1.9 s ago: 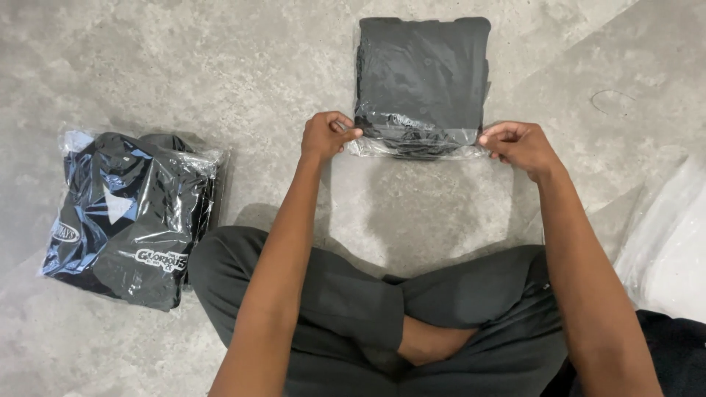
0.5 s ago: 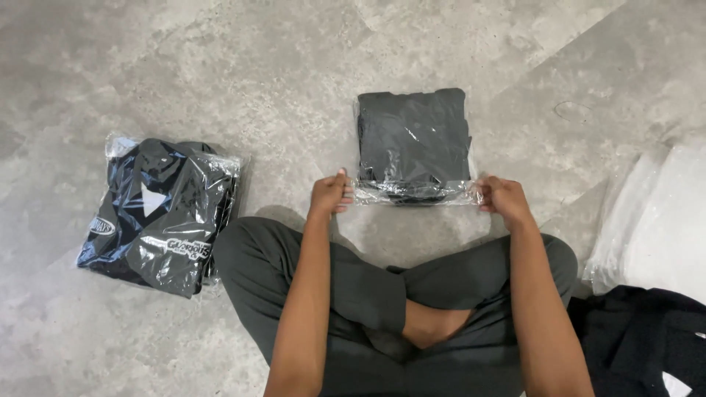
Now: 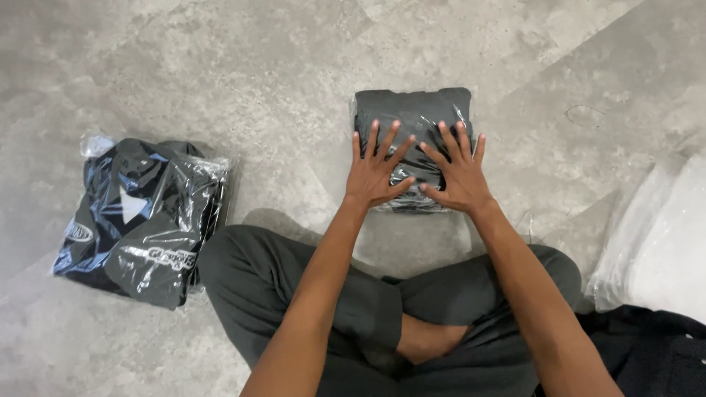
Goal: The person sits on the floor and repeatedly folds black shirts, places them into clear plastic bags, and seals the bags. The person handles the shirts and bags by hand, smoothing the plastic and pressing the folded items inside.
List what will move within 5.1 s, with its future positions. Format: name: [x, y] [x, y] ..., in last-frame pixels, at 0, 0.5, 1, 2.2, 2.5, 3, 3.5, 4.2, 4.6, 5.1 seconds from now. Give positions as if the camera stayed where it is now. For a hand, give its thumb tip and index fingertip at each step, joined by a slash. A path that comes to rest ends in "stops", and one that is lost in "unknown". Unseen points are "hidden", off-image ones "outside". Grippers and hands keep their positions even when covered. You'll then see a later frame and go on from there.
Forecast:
black shirt packed in clear plastic bag: [414, 150] [410, 148] [410, 149] [411, 149] [412, 148] [405, 147] [402, 142] [404, 164] [396, 158] [397, 162]
left hand: [415, 175]/[414, 138] [417, 180]/[412, 137] [416, 177]/[412, 137] [416, 177]/[412, 137] [405, 159]/[407, 131] [438, 208]/[442, 210] [437, 179]/[442, 191] [329, 133]/[335, 140] [386, 151]/[375, 120] [395, 158]/[385, 128]
right hand: [416, 185]/[420, 143] [411, 182]/[414, 140] [413, 181]/[412, 141] [412, 179]/[412, 140] [417, 173]/[416, 137] [404, 108]/[414, 82] [404, 118]/[415, 88] [422, 219]/[427, 214] [407, 157]/[414, 127] [404, 157]/[419, 125]

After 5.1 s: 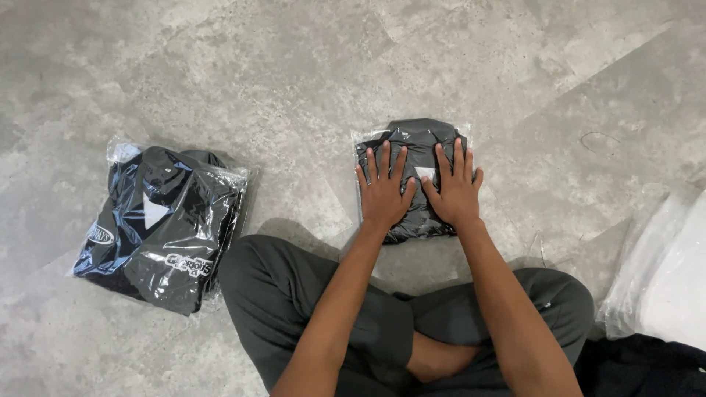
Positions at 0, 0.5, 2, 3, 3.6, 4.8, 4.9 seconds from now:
black shirt packed in clear plastic bag: [415, 181] [417, 195] [186, 181] [155, 224] [141, 224] stops
folded black shirt with white logos: [656, 371] [656, 371] [656, 371] [656, 371] [656, 371] outside outside
left hand: [413, 177]/[404, 148] [403, 188]/[397, 157] [115, 149]/[111, 147] [99, 209]/[89, 211] [115, 194]/[114, 192] outside/[552, 387] outside/[558, 389]
right hand: [422, 176]/[437, 145] [423, 194]/[443, 164] [234, 197]/[237, 186] [191, 228]/[222, 215] [182, 284]/[200, 234] outside outside

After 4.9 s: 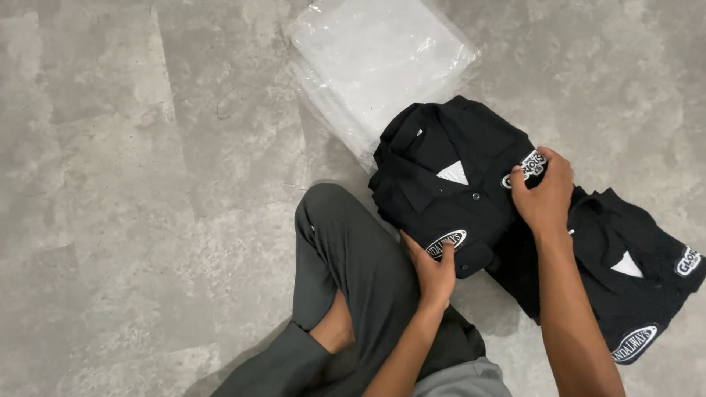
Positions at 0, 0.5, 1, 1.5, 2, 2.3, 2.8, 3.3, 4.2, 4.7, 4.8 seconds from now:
folded black shirt with white logos: [453, 184] [445, 196] [444, 203] [372, 219] [174, 276] [169, 278] [186, 265] stops
clear plastic bag: [383, 66] [383, 66] [383, 66] [383, 66] [383, 66] [383, 66] [383, 66] [383, 66] [385, 45] [377, 51] [369, 63]
left hand: [449, 242]/[403, 230] [415, 232]/[385, 221] [408, 237]/[379, 214] [336, 250]/[314, 227] [182, 302]/[163, 295] [155, 304]/[150, 305] [168, 303]/[164, 306] [172, 302]/[130, 316] [358, 155]/[353, 136] [329, 127]/[314, 117] [313, 129]/[308, 121]
right hand: [518, 167]/[539, 149] [512, 172]/[517, 177] [495, 184]/[495, 175] [437, 190]/[436, 166] [206, 224]/[198, 195] [192, 230]/[195, 203] [220, 220]/[219, 206] [229, 212]/[234, 201] [354, 107]/[354, 91] [314, 92]/[318, 83] [313, 90]/[316, 85]

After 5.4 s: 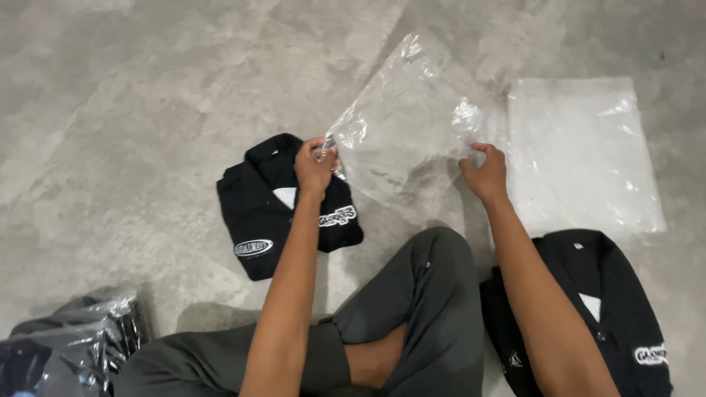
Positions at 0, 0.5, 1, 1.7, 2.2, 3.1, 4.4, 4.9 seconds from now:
folded black shirt with white logos: [288, 207] [288, 207] [285, 208] [301, 208] [307, 212] [330, 184] [331, 211] [341, 153]
clear plastic bag: [410, 130] [312, 220] [288, 216] [289, 214] [277, 225] [244, 226] [231, 232] [226, 228]
left hand: [333, 149]/[325, 141] [214, 194]/[208, 184] [197, 213]/[177, 200] [257, 234]/[246, 214] [228, 239]/[222, 224] [214, 243]/[192, 235] [246, 222]/[236, 210] [246, 222]/[235, 210]
right hand: [462, 161]/[474, 147] [358, 179]/[373, 162] [307, 218]/[341, 182] [332, 202]/[337, 195] [338, 208]/[345, 201] [344, 230]/[352, 246] [311, 207]/[319, 183] [339, 138]/[344, 120]

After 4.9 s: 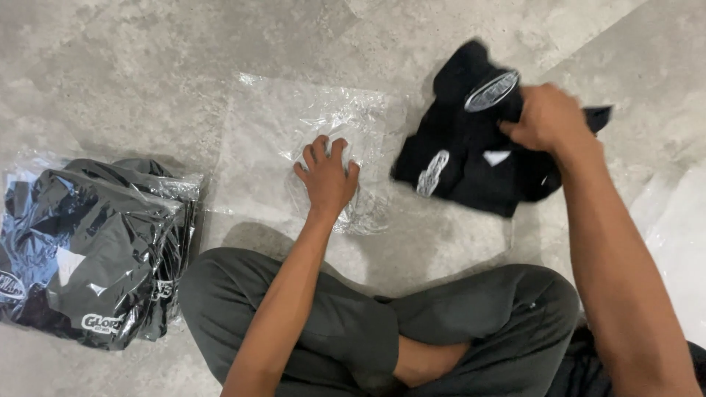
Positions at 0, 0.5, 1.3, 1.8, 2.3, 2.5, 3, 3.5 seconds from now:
folded black shirt with white logos: [489, 143] [518, 130] [488, 131] [479, 125] [483, 141] [480, 146] [484, 173] [470, 196]
left hand: [350, 165]/[344, 146] [351, 165]/[345, 148] [352, 163]/[345, 146] [353, 161]/[345, 146] [352, 161]/[346, 146] [352, 162]/[346, 147] [356, 176]/[349, 150] [362, 186]/[356, 155]
right hand: [504, 128]/[519, 110] [524, 146]/[504, 124] [489, 159]/[477, 119] [489, 149]/[464, 61] [477, 161]/[482, 104] [468, 166]/[492, 110] [472, 192]/[488, 152] [448, 234]/[467, 172]

